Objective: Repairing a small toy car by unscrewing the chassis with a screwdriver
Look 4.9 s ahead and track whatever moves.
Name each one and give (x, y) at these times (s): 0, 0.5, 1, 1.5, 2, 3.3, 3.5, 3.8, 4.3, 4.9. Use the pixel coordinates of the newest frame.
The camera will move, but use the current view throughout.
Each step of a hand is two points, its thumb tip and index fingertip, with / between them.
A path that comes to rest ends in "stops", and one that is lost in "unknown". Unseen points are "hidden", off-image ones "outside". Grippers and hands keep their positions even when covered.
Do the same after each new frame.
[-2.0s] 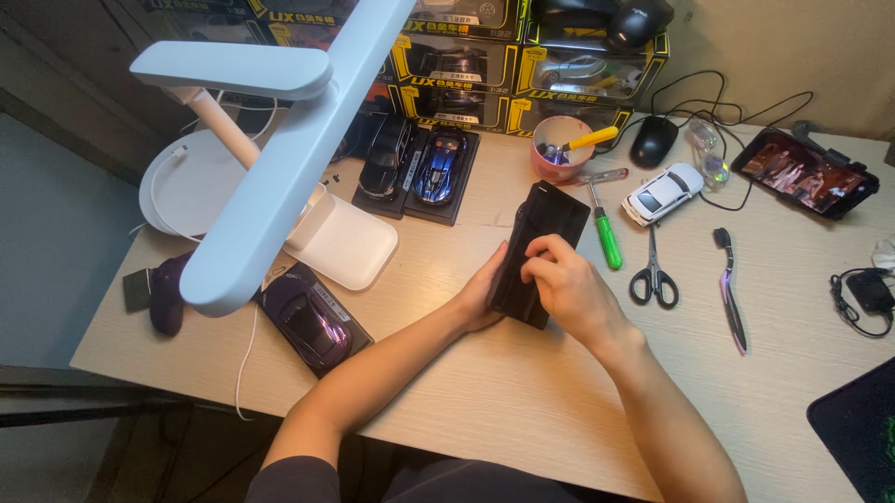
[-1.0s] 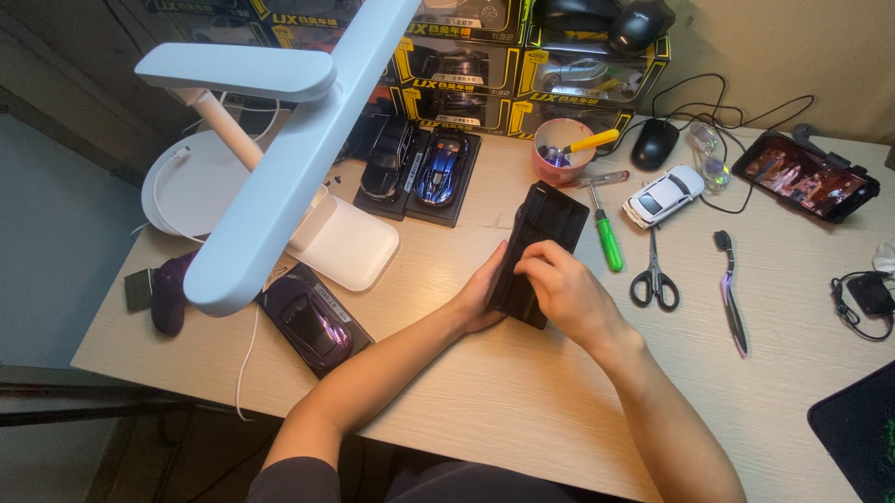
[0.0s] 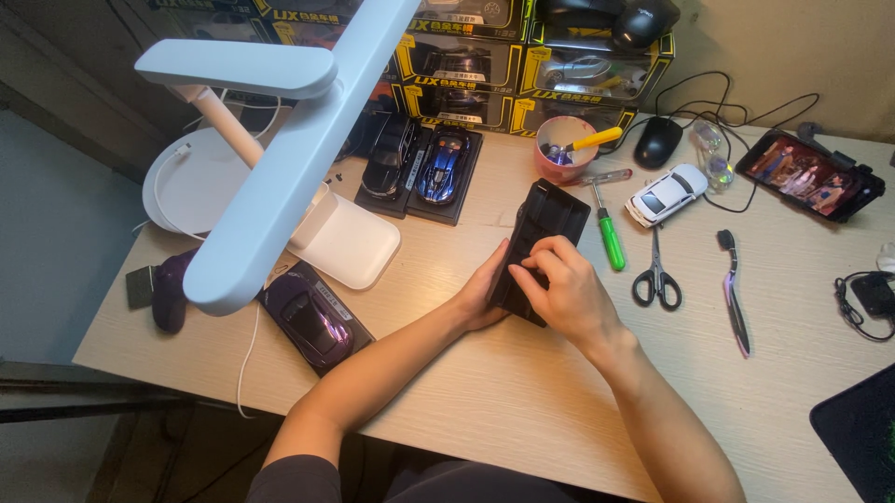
right hand: (517, 264)/(527, 265) (535, 265)/(528, 277) (525, 263)/(522, 256) (526, 264)/(526, 254) (528, 281)/(519, 279) (560, 243)/(551, 238) (572, 238)/(558, 242) (545, 246)/(566, 242) (560, 245)/(554, 237) (554, 242)/(553, 237)

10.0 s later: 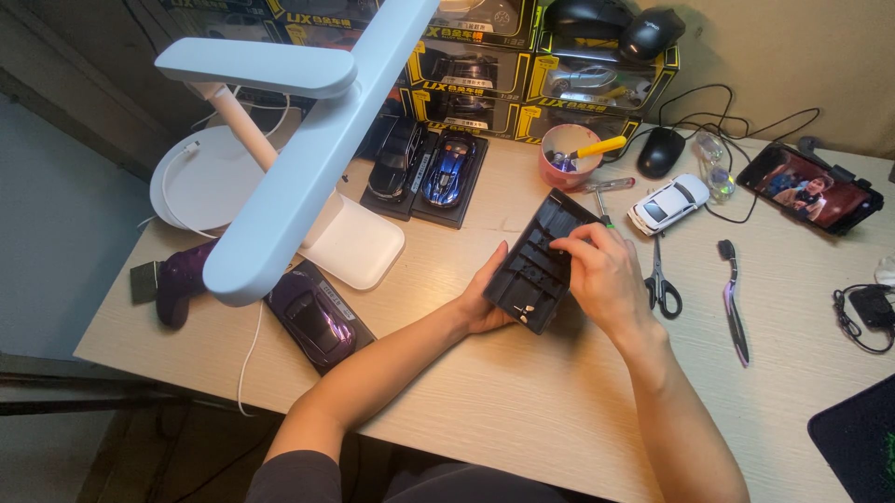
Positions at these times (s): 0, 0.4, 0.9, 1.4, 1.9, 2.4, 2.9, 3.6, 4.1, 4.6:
black plastic display base: (541, 261) (542, 265) (543, 261) (543, 263) (542, 261) (541, 263) (539, 256) (524, 236) (537, 234) (510, 203)
black toy car: hidden hidden hidden hidden hidden hidden hidden (493, 237) (455, 215) (462, 247)
left hand: (502, 239)/(553, 266) (504, 246)/(554, 269) (502, 239)/(555, 264) (501, 241)/(553, 265) (501, 240)/(555, 264) (500, 240)/(554, 266) (495, 242)/(547, 265) (489, 236)/(532, 238) (440, 224)/(461, 210) (419, 247)/(470, 235)
right hand: (575, 250)/(558, 250) (556, 257)/(561, 259) (565, 254)/(558, 250) (556, 250)/(566, 245) (565, 256)/(558, 252) (571, 247)/(567, 245) (533, 274)/(528, 267) (536, 273)/(560, 307) (561, 259)/(569, 287) (533, 224)/(537, 241)

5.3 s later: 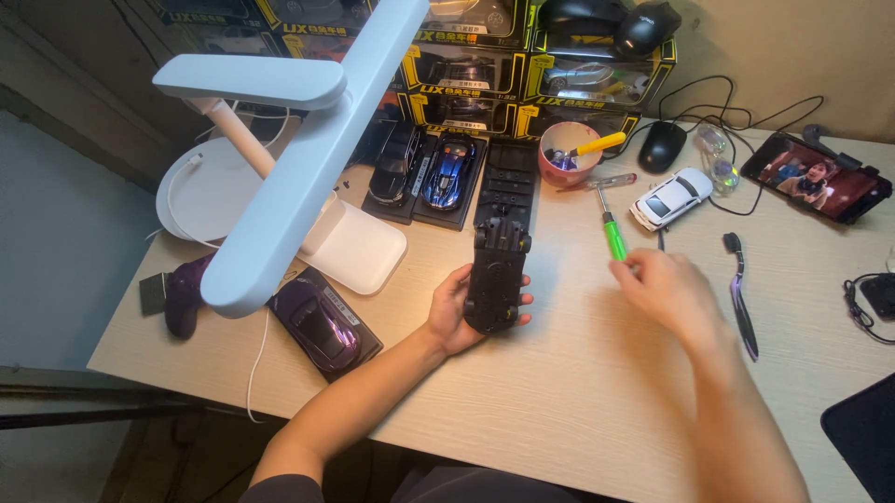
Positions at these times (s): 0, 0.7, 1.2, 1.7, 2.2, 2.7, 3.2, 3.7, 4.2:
right hand: (619, 264)/(625, 276) (574, 293)/(581, 272) (575, 271)/(574, 258) (577, 258)/(575, 257) (575, 258)/(572, 257) (575, 258)/(572, 258) (571, 261)/(571, 261) (575, 260)/(571, 258) (573, 253)/(570, 250)

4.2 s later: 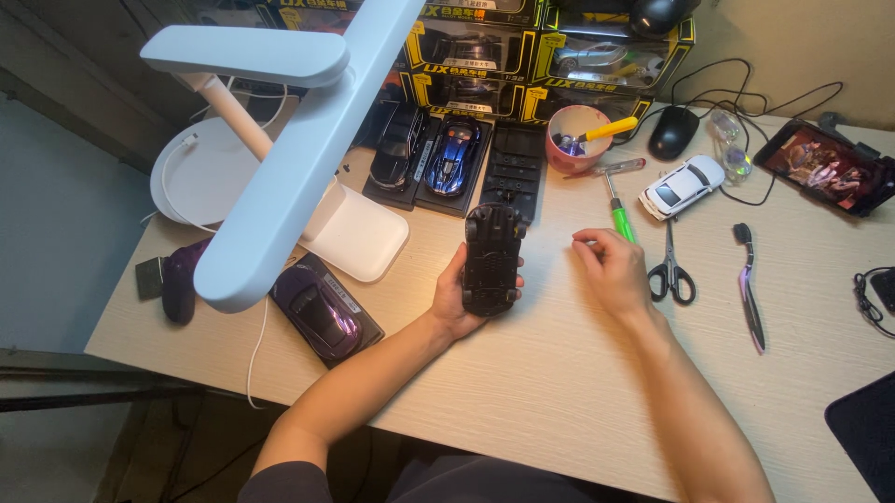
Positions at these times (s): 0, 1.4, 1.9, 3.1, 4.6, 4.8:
black toy car: (491, 260) (492, 253) (501, 253) (509, 262) (517, 273) (517, 272)
green-handled screwdriver: (621, 219) (621, 219) (578, 299) (538, 280) (553, 290) (549, 285)
left hand: (461, 240)/(510, 247) (463, 236)/(513, 240) (476, 236)/(523, 246) (486, 237)/(533, 253) (504, 262)/(525, 254) (500, 261)/(523, 256)
right hand: (578, 244)/(575, 241) (620, 252)/(642, 253) (603, 317)/(607, 288) (554, 291)/(552, 283) (564, 291)/(580, 299) (558, 295)/(555, 293)

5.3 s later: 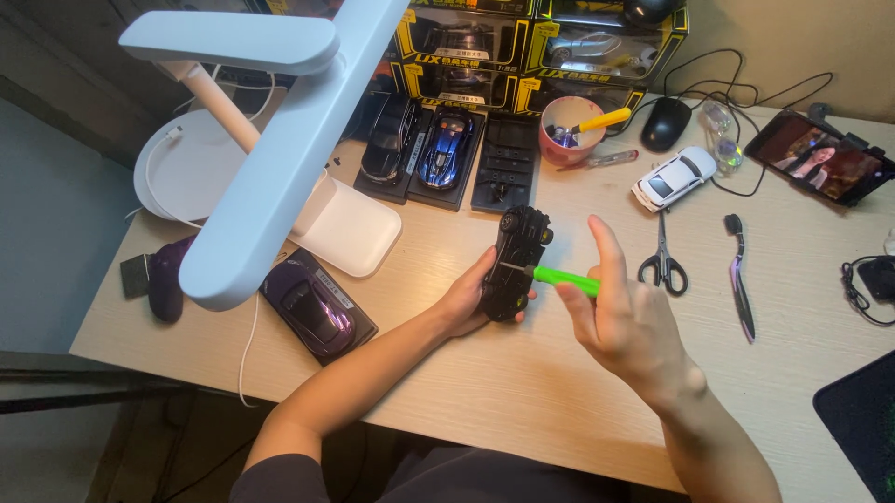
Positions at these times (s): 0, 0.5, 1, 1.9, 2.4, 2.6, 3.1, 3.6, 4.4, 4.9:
green-handled screwdriver: (554, 278) (553, 277) (554, 276) (554, 273) (555, 277) (554, 276) (553, 277) (553, 276) (551, 281) (585, 267)
left hand: (496, 255)/(524, 255) (494, 246)/(532, 263) (492, 243)/(534, 268) stops
right hand: (571, 283)/(596, 218) (576, 282)/(591, 220) (574, 276)/(586, 232) (568, 285)/(586, 245) (571, 283)/(588, 248) (568, 277)/(585, 239) (561, 290)/(584, 250) (570, 278)/(578, 237) (550, 300)/(580, 230) (591, 255)/(599, 252)

